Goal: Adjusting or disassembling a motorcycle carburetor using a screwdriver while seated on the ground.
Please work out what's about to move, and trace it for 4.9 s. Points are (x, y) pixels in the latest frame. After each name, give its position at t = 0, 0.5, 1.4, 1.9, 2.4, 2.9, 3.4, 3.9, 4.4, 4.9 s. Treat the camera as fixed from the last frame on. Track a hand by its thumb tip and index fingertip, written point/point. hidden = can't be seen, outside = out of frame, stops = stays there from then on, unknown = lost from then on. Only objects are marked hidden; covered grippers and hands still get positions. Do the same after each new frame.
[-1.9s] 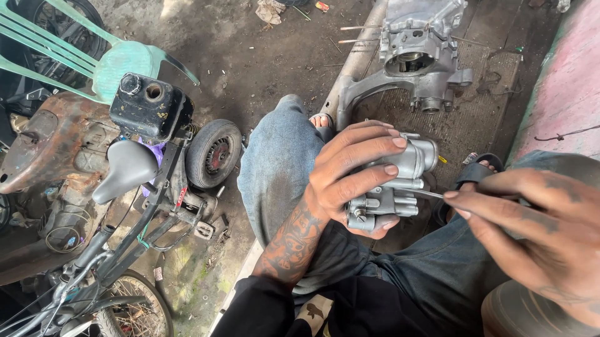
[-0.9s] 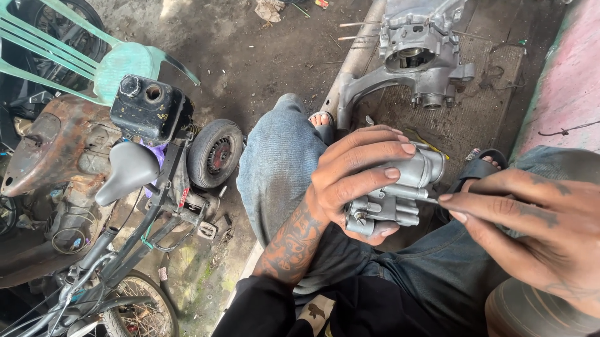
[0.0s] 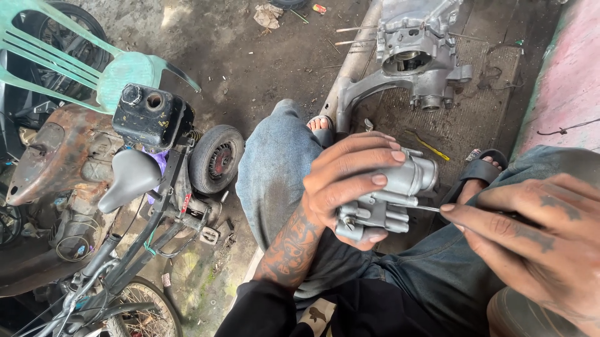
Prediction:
silver carburetor: (384, 193) (384, 198) (380, 200) (385, 197) (389, 207) (384, 178) (389, 196) (388, 183) (390, 177) (400, 184)
dark-handled screwdriver: (465, 214) (455, 218) (452, 221) (449, 217) (451, 225) (440, 207) (445, 213) (459, 211) (451, 212) (459, 214)
left hand: (389, 226)/(384, 182) (383, 236)/(378, 185) (371, 239)/(369, 193) (381, 232)/(383, 191) (369, 246)/(384, 203) (393, 205)/(387, 166) (378, 227)/(383, 182) (386, 219)/(369, 169) (386, 219)/(368, 172) (403, 222)/(391, 183)
right hand: (469, 232)/(446, 211) (473, 232)/(444, 216) (452, 230)/(430, 214) (464, 230)/(436, 214) (456, 244)/(435, 229) (448, 210)/(435, 191) (448, 229)/(429, 216) (467, 224)/(456, 203) (461, 223)/(449, 205) (465, 228)/(450, 203)

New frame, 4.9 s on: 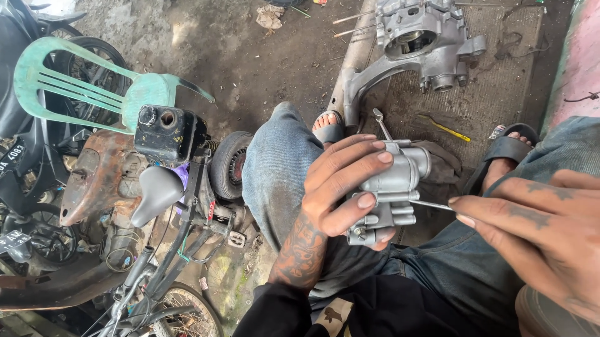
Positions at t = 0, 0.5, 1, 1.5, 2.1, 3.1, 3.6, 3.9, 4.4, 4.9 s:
silver carburetor: (386, 191) (379, 201) (382, 196) (374, 201) (380, 193) (392, 213) (407, 200) (415, 223) (406, 205) (413, 209)
dark-handled screwdriver: (467, 212) (442, 221) (447, 221) (449, 223) (441, 217) (459, 233) (474, 227) (482, 240) (466, 240) (482, 239)
left hand: (395, 229)/(373, 194) (367, 234)/(357, 182) (372, 231)/(356, 179) (357, 234)/(348, 182) (381, 234)/(351, 195) (367, 253)/(358, 207) (401, 245)/(389, 209) (401, 265)/(391, 246) (397, 251)/(385, 215) (404, 236)/(396, 218)
right hand: (475, 227)/(455, 201) (453, 234)/(428, 219) (459, 237)/(435, 215) (446, 234)/(431, 224) (447, 228)/(425, 209) (460, 247)/(441, 236) (479, 244)/(454, 223) (486, 252)/(460, 246) (483, 266)/(454, 239) (488, 258)/(457, 237)

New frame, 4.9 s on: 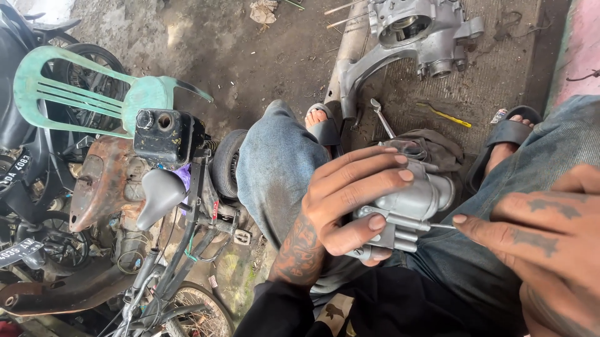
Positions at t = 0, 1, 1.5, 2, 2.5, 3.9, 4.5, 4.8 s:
silver carburetor: (399, 206) (381, 199) (380, 198) (383, 199) (383, 198) (359, 131) (359, 132) (350, 140)
dark-handled screwdriver: (480, 231) (454, 229) (455, 221) (463, 224) (459, 222) (596, 123) (489, 182) (517, 174)
left hand: (392, 234)/(381, 217) (367, 248)/(340, 211) (366, 250)/(334, 215) (372, 252)/(340, 219) (375, 253)/(344, 217) (305, 112)/(338, 90) (311, 111)/(337, 87) (306, 121)/(327, 99)
right hand: (487, 251)/(454, 230) (453, 238)/(437, 229) (453, 231)/(431, 219) (473, 244)/(436, 227) (468, 243)/(438, 226) (590, 139)/(581, 110) (500, 193)/(467, 170) (521, 192)/(514, 163)

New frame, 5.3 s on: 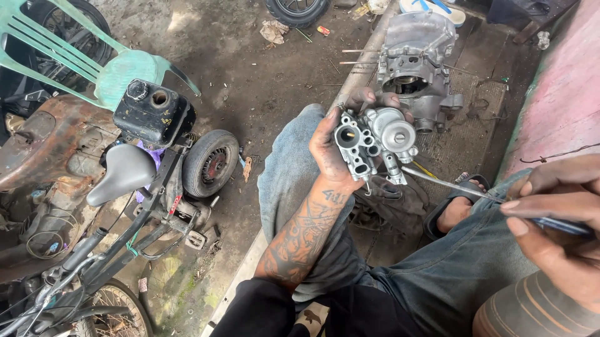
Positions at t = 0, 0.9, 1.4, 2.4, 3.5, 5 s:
silver carburetor: (377, 142) (374, 147) (374, 143) (379, 141) (368, 132) (383, 154)
dark-handled screwdriver: (502, 200) (437, 197) (428, 197) (429, 199) (422, 192) (447, 213)
left hand: (334, 112)/(367, 101) (333, 114)/(368, 103) (335, 113)/(369, 102) (341, 112)/(375, 99) (329, 107)/(359, 95) (335, 125)/(369, 116)
right hand: (510, 223)/(515, 203) (435, 203)/(462, 204) (428, 209)/(448, 209) (435, 214)/(435, 208) (431, 205)/(428, 202) (451, 228)/(465, 221)

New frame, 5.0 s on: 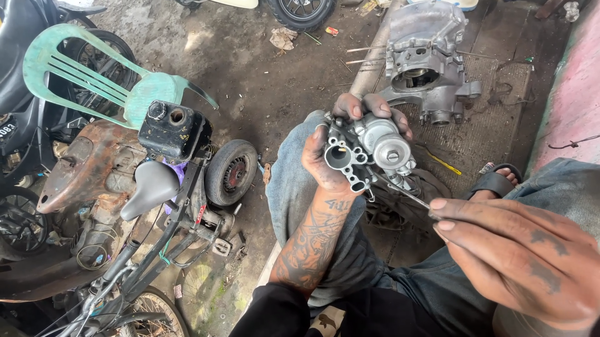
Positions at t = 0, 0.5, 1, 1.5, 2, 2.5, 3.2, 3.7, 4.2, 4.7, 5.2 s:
silver carburetor: (370, 154) (370, 158) (375, 162) (374, 161) (373, 155) (370, 155) (365, 144) (363, 141) (358, 144) (362, 142) (364, 143)
dark-handled screwdriver: (435, 212) (432, 211) (436, 225) (420, 212) (414, 206) (420, 194) (414, 186) (414, 186) (407, 196) stops
left hand: (321, 130)/(354, 118) (321, 135)/(352, 124) (330, 143)/(362, 128) (326, 142)/(359, 126) (327, 131)/(358, 120) (333, 122)/(364, 118) (334, 115)/(365, 103) stops
right hand: (441, 226)/(451, 220) (436, 229)/(443, 226) (439, 267)/(431, 249) (432, 222)/(425, 224) (429, 222)/(417, 219) (428, 212)/(429, 207) (416, 202)/(421, 195) (417, 202)/(421, 194) (415, 214)/(417, 213) stops

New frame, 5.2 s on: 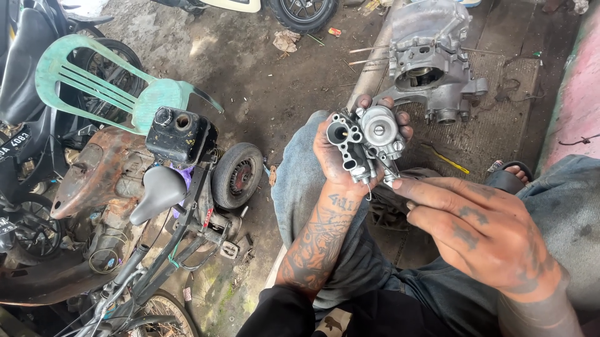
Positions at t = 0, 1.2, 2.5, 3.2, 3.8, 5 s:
silver carburetor: (365, 142) (367, 143) (370, 143) (361, 148) (350, 153) (355, 155)
dark-handled screwdriver: (409, 193) (417, 194) (429, 184) (434, 199) (404, 202) (405, 196)
left hand: (334, 115)/(363, 101) (334, 117)/(365, 102) (339, 115)/(369, 103) (328, 123)/(358, 107) (316, 131)/(343, 115) (315, 133)/(342, 118)
right hand: (416, 218)/(415, 213) (422, 211)/(424, 210) (436, 203)/(430, 200) (417, 191)/(442, 184) (408, 209)/(405, 189) (411, 203)/(407, 179)

